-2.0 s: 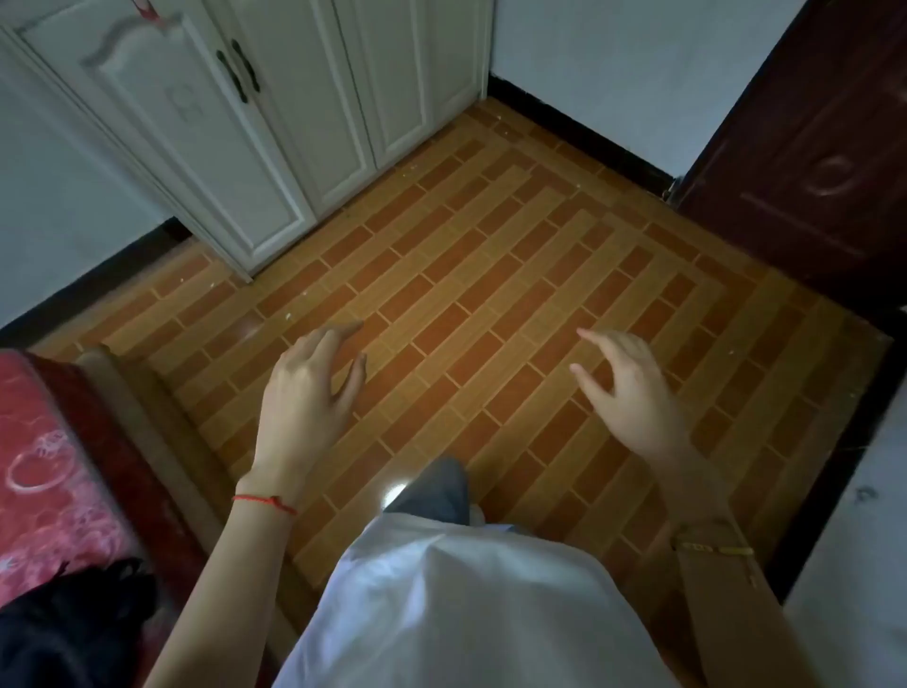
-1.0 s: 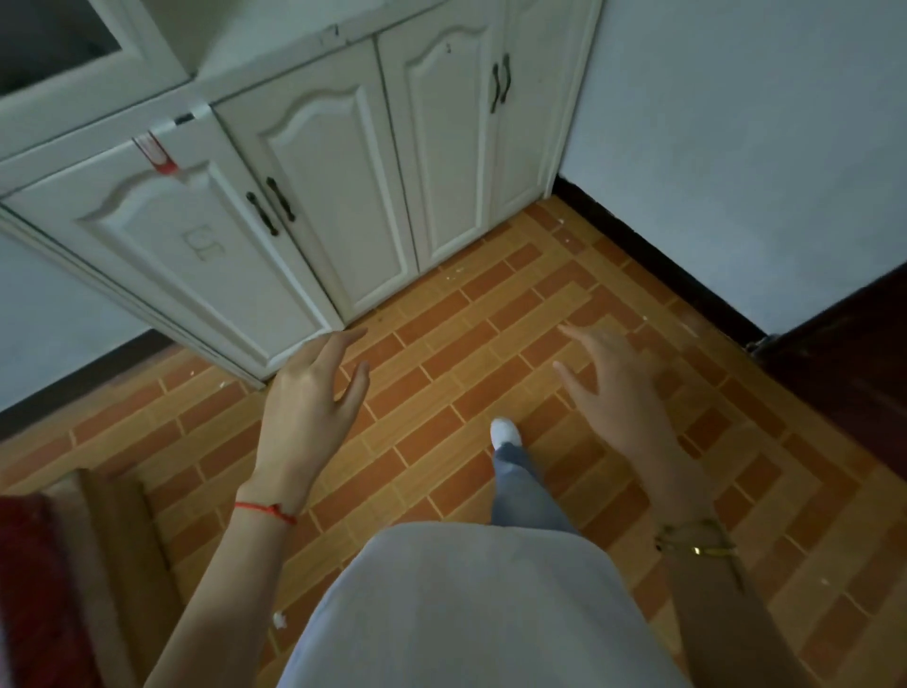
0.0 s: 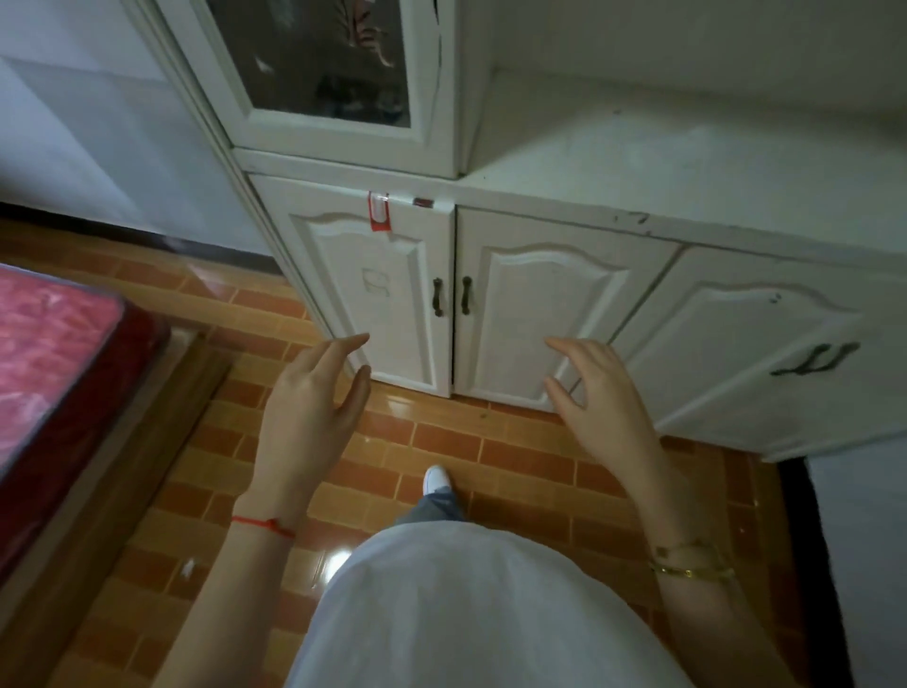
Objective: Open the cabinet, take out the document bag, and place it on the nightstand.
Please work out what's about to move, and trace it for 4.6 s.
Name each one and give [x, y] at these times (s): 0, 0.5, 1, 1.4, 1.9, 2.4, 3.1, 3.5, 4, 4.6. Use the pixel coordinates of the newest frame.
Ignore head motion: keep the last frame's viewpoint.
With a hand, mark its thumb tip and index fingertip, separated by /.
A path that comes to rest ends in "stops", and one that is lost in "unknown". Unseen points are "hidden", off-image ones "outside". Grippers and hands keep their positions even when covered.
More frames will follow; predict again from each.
white glass-paneled cabinet door: [319, 64] [319, 64] [319, 64] [319, 64] outside outside outside outside outside outside
left hand: [365, 372]/[364, 339] [352, 210]/[347, 177] outside outside outside unknown
right hand: [547, 375]/[548, 339] [512, 226]/[514, 194] outside outside outside outside unknown

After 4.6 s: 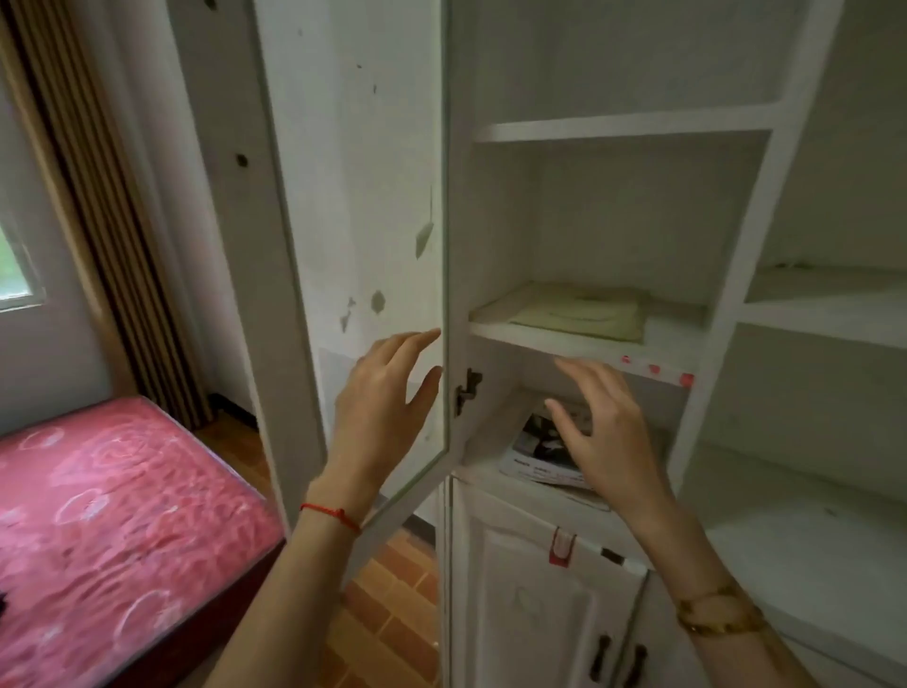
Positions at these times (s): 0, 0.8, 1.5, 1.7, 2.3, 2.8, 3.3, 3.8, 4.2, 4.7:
pale yellow document bag: [578, 311] [582, 308] [579, 325] [582, 338] [580, 361] [575, 384] [564, 510] outside outside hidden
left hand: [437, 368]/[435, 330] [530, 304]/[520, 291] [523, 326]/[519, 316] [521, 345]/[515, 328] [516, 416]/[514, 386] [510, 437]/[506, 406] [508, 618]/[486, 565] outside unknown
right hand: [551, 401]/[556, 360] [617, 312]/[636, 308] [611, 341]/[637, 324] [618, 366]/[645, 348] [615, 430]/[634, 412] [611, 462]/[629, 439] [630, 611]/[639, 568] outside outside unknown

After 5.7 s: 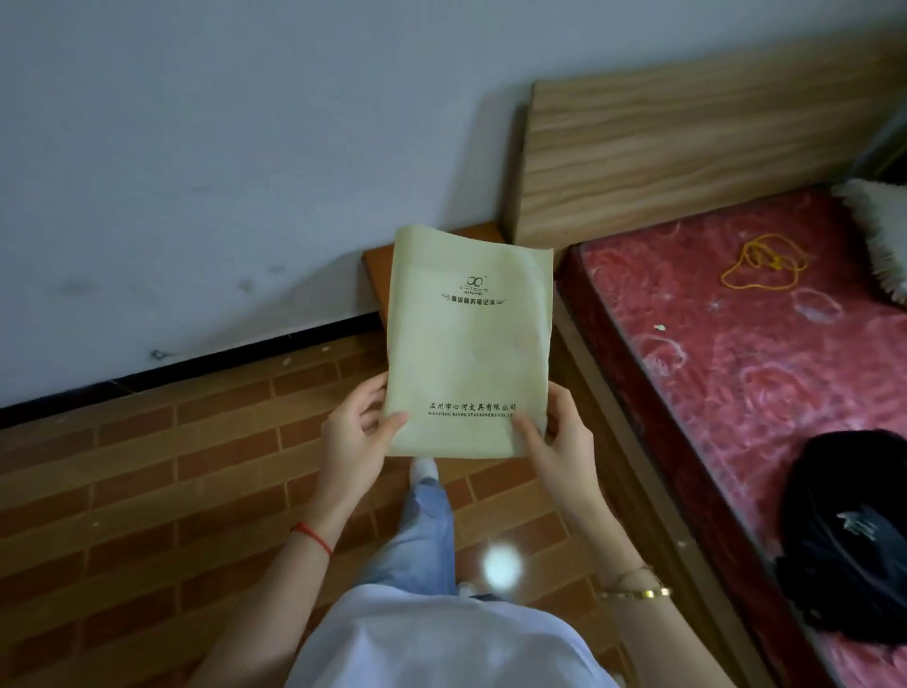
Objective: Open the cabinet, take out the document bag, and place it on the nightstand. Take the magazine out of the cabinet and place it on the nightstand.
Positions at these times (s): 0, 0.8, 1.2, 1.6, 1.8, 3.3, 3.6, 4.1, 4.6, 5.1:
pale yellow document bag: [469, 345] [422, 240] [423, 276] [420, 283] [415, 283] [415, 283] [415, 283] [415, 283] hidden hidden
left hand: [404, 418]/[392, 374] [400, 265]/[386, 257] [406, 298]/[393, 291] [402, 308]/[391, 302] [393, 299]/[386, 293] [433, 203]/[446, 189] [442, 249]/[466, 237] [430, 423]/[464, 429] outside outside
right hand: [518, 413]/[530, 385] [452, 253]/[457, 244] [450, 291]/[453, 280] [451, 298]/[456, 287] [460, 283]/[465, 271] [535, 266]/[554, 252] [505, 365]/[535, 357] [360, 642]/[400, 669] outside outside

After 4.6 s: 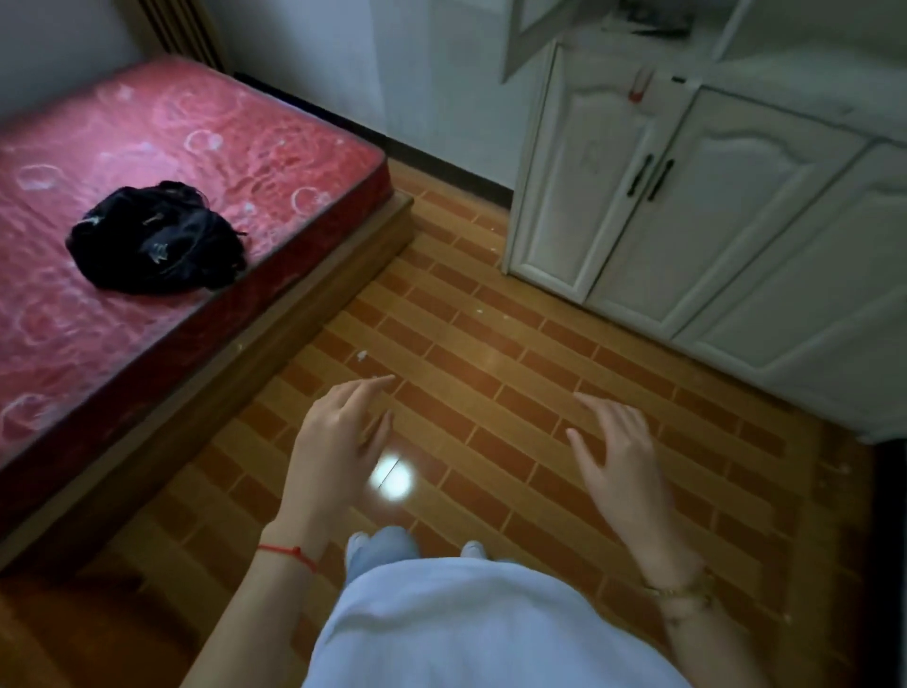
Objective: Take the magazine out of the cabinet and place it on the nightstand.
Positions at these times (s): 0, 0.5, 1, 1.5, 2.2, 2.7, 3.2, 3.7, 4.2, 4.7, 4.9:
magazine with red title and photo cover: [652, 20] [652, 20] [652, 20] [652, 20] [653, 19] [649, 29] [637, 52] [635, 58] [632, 63] [646, 99] [641, 119]
left hand: [389, 417]/[388, 384] [513, 304]/[516, 281] [580, 144]/[583, 129] [594, 73]/[596, 59] [611, 9]/outside [611, 23]/[613, 19] [595, 50]/[593, 31] [595, 57]/[594, 49] [591, 71]/[592, 56] [631, 120]/[625, 101] [640, 149]/[628, 129]
right hand: [571, 433]/[574, 396] [652, 350]/[657, 325] [690, 174]/[698, 158] [687, 107]/[694, 93] [685, 22]/[694, 18] [680, 40]/[687, 30] [671, 61]/[681, 49] [662, 74]/[672, 65] [663, 84]/[676, 65] [702, 122]/[706, 103] [705, 139]/[710, 113]

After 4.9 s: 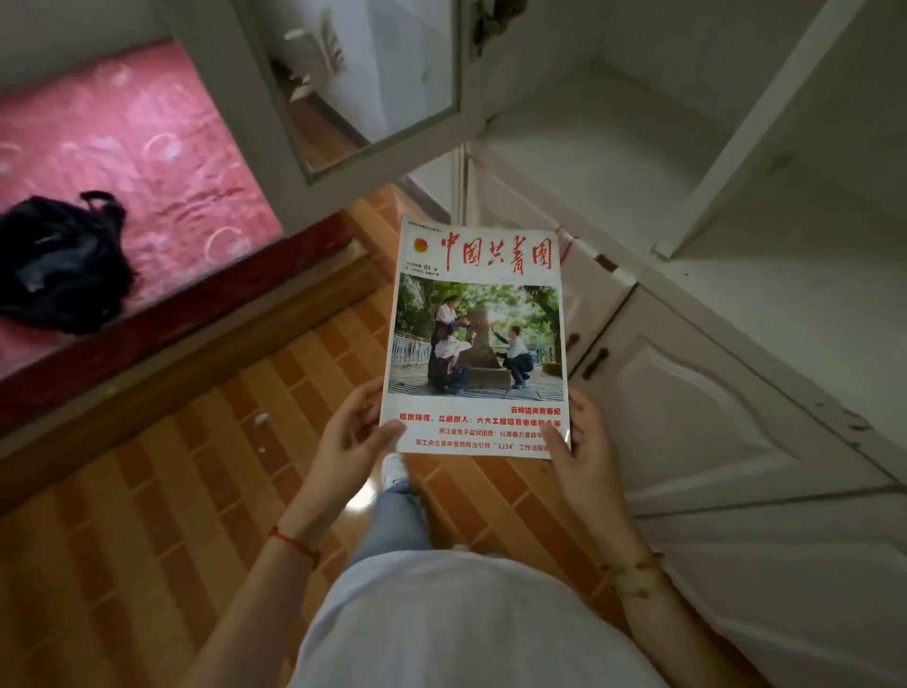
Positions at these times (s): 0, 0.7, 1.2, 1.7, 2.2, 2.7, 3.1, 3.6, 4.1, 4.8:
magazine with red title and photo cover: [478, 340] [300, 451] [113, 524] outside outside outside outside outside outside outside
left hand: [400, 428]/[397, 385] [255, 606]/[223, 563] outside/[45, 686] outside outside outside outside outside outside outside
right hand: [543, 425]/[556, 390] [405, 502]/[398, 463] [243, 525]/[221, 486] outside outside outside outside outside outside outside

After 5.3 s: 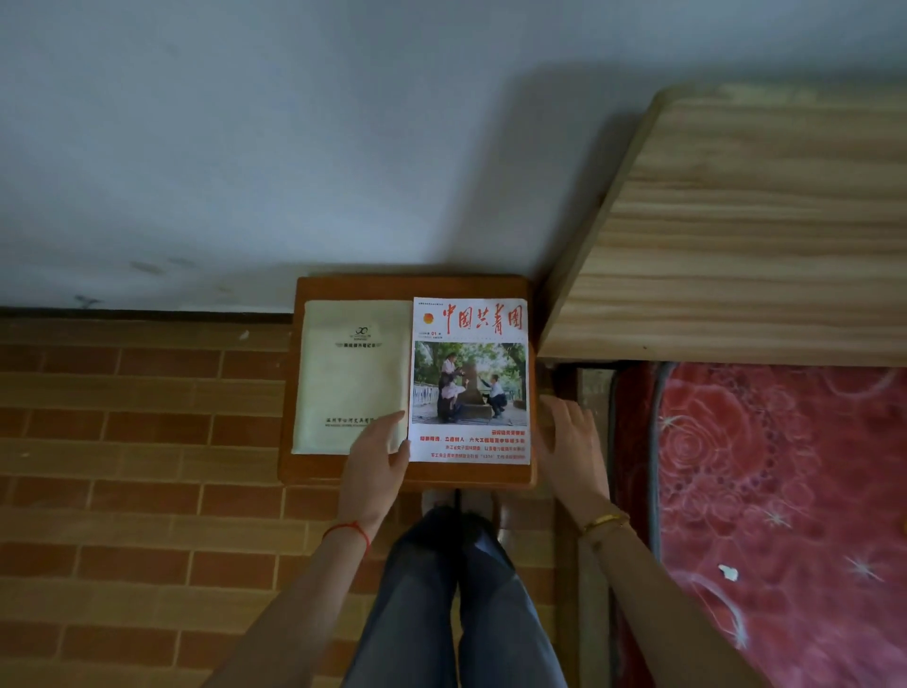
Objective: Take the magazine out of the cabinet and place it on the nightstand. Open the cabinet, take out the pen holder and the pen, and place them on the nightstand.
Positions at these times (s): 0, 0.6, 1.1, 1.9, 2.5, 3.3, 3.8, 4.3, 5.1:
left hand: [408, 441]/[401, 410] [274, 589]/[269, 526] outside unknown
right hand: [535, 430]/[543, 405] [582, 560]/[588, 504] outside/[360, 611] outside outside unknown

